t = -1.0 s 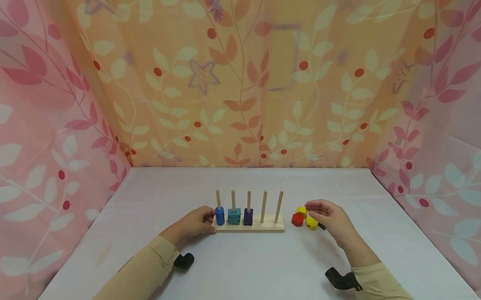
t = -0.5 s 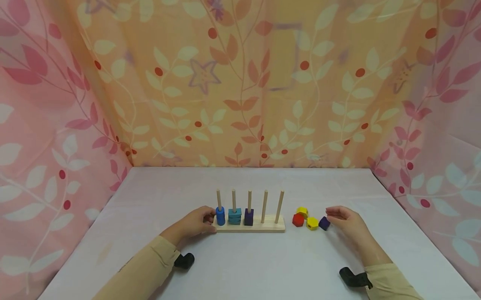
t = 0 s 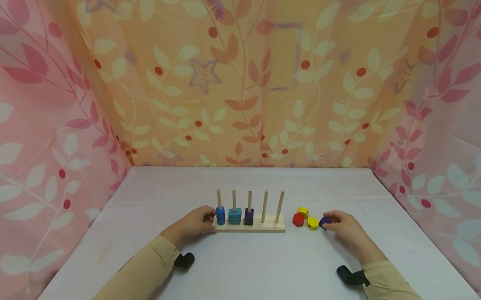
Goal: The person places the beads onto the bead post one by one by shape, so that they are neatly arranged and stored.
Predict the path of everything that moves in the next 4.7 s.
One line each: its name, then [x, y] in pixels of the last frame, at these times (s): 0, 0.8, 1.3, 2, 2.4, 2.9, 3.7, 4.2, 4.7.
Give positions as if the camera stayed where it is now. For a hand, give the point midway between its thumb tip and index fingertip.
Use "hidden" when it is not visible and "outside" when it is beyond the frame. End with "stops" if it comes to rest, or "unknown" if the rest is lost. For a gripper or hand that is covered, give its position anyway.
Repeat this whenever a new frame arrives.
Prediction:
purple square bead: [325, 223] [325, 220] [321, 204] [294, 181] [277, 179] [258, 183] [250, 190] [250, 196] [249, 206]
right hand: [323, 222] [325, 221] [320, 202] [294, 179] [277, 179] [258, 184] [250, 191] [251, 194] [250, 207]

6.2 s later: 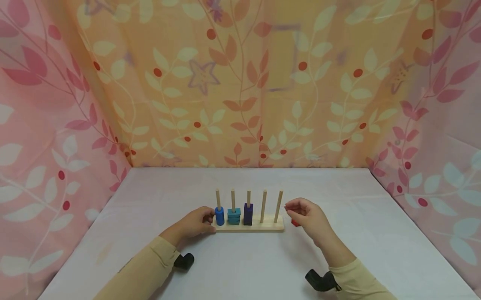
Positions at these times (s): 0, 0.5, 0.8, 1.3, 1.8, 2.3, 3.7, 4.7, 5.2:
yellow hexagonal bead: [311, 223] [311, 223] [311, 222] [310, 223] [308, 213] [297, 183] [265, 191] [263, 207] [262, 217]
right hand: [286, 211] [312, 212] [310, 221] [309, 225] [306, 214] [295, 183] [263, 191] [264, 208] [263, 217]

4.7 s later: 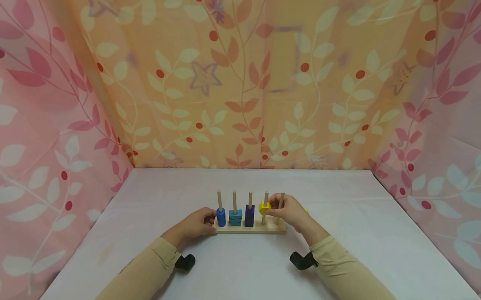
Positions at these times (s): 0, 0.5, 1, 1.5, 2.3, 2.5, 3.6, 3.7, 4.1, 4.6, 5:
yellow hexagonal bead: [265, 208] [263, 218] stops
red hexagonal bead: [298, 222] [298, 222] [298, 222] [298, 222] [298, 222] [298, 221] [297, 232] [296, 233] [294, 219] [294, 187] [280, 181]
right hand: [265, 210] [265, 218] [265, 221] [278, 214] [301, 216] [299, 220] [298, 231] [297, 233] [295, 221] [295, 188] [282, 182]

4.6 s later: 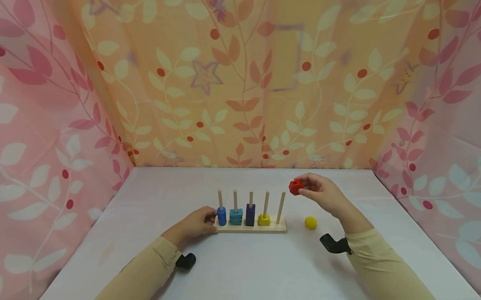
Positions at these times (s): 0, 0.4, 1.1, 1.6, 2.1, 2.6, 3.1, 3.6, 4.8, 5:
red hexagonal bead: [295, 187] [281, 181] [267, 189] [267, 196] [266, 208] [265, 213] stops
yellow hexagonal bead: [310, 223] [310, 223] [310, 223] [310, 223] [310, 223] [310, 223] [310, 223] [311, 223] [311, 214] [309, 209]
right hand: [296, 188] [283, 181] [269, 190] [270, 197] [267, 209] [267, 215] [285, 210] [308, 219] [309, 216] [304, 208]

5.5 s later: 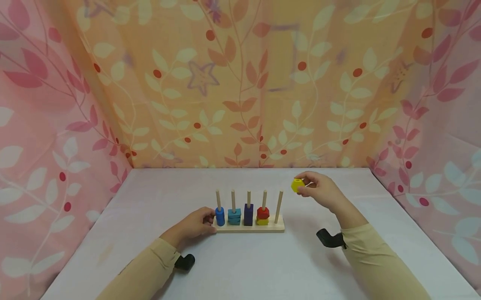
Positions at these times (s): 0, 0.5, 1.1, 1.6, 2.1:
yellow hexagonal bead: [298, 185] [278, 180] [266, 184] [265, 193] [264, 197]
right hand: [296, 185] [279, 180] [268, 186] [267, 193] [267, 198]

